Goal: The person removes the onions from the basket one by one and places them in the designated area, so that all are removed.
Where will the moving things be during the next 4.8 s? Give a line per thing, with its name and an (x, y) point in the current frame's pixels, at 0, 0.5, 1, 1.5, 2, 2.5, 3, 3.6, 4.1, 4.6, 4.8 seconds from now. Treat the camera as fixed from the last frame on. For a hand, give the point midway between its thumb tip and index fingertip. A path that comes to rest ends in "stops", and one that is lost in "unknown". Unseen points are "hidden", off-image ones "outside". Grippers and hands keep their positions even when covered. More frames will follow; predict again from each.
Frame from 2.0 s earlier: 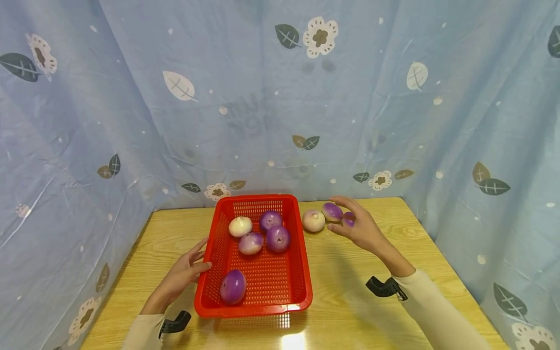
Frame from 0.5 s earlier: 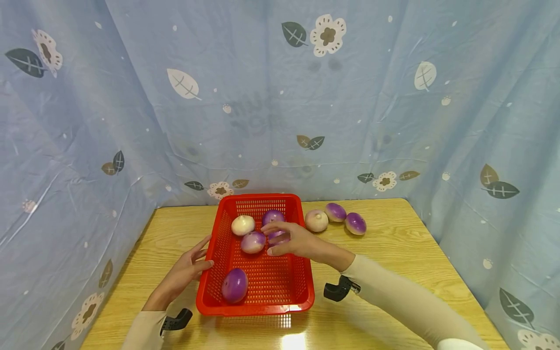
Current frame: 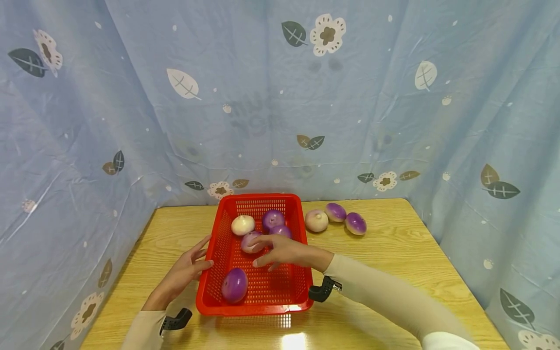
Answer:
large purple onion: (235, 286) (235, 286) (235, 286) (233, 288) (236, 281) (242, 267) (253, 258) (275, 245) (296, 236) (318, 222) (327, 218)
right hand: (251, 258) (238, 268) (234, 277) (229, 286) (234, 279) (241, 265) (252, 256) (277, 241) (299, 234) (322, 223) (333, 219)

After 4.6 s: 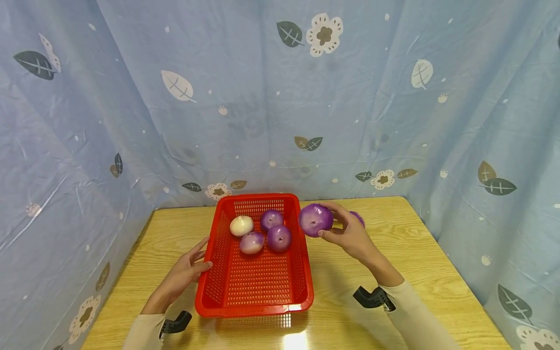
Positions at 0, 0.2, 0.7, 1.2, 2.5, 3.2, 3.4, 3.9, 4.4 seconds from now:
large purple onion: (316, 220) (325, 215) (348, 211) (362, 212) (377, 220) stops
right hand: (320, 220) (331, 216) (353, 211) (369, 211) (383, 218) (387, 217) (390, 215) (391, 199) (382, 190)

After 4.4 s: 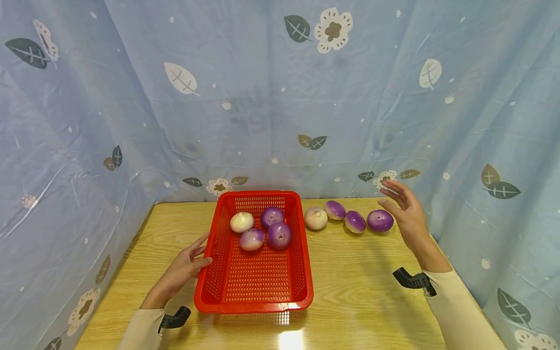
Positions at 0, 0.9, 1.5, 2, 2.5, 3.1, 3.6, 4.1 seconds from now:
right hand: (385, 191) (334, 211) (296, 220) (267, 225) (254, 229) (242, 235) (241, 238) (238, 249)

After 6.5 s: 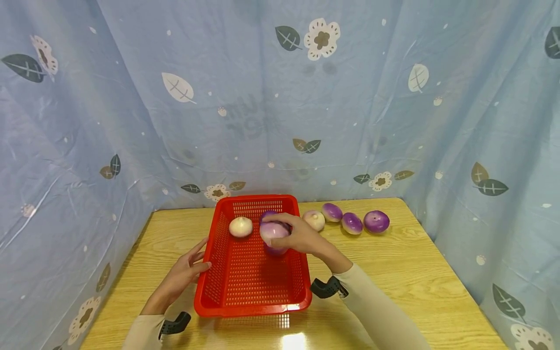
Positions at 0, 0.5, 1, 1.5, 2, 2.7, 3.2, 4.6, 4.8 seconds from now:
pale purple and white onion: (274, 233) (293, 226) (311, 226) (319, 231) (318, 237) stops
right hand: (267, 232) (286, 224) (307, 222) (316, 227) (316, 234) (317, 236) (323, 232) (302, 222) (293, 223)

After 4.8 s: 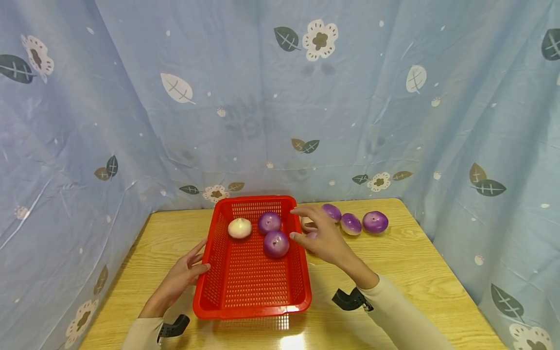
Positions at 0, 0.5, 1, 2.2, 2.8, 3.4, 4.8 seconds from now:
round purple onion: (270, 223) (270, 223) (270, 223) (265, 221) (261, 225) (258, 224) (265, 215)
right hand: (293, 225) (273, 227) (261, 220) (259, 219) (256, 229) (252, 225) (258, 214)

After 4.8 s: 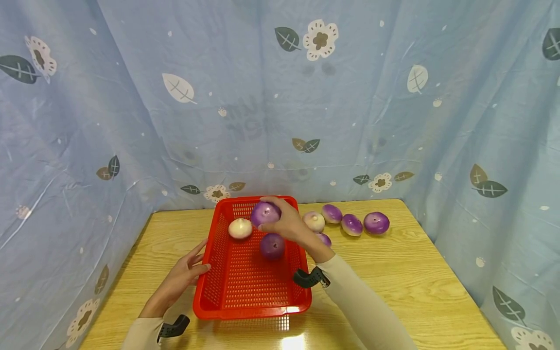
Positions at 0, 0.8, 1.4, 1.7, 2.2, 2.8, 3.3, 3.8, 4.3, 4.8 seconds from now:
round purple onion: (266, 216) (295, 218) (316, 222) (325, 225) (335, 230) (343, 235) (343, 242) stops
right hand: (259, 215) (290, 216) (312, 219) (321, 221) (333, 226) (341, 232) (343, 237) (346, 241) (349, 232) (344, 218)

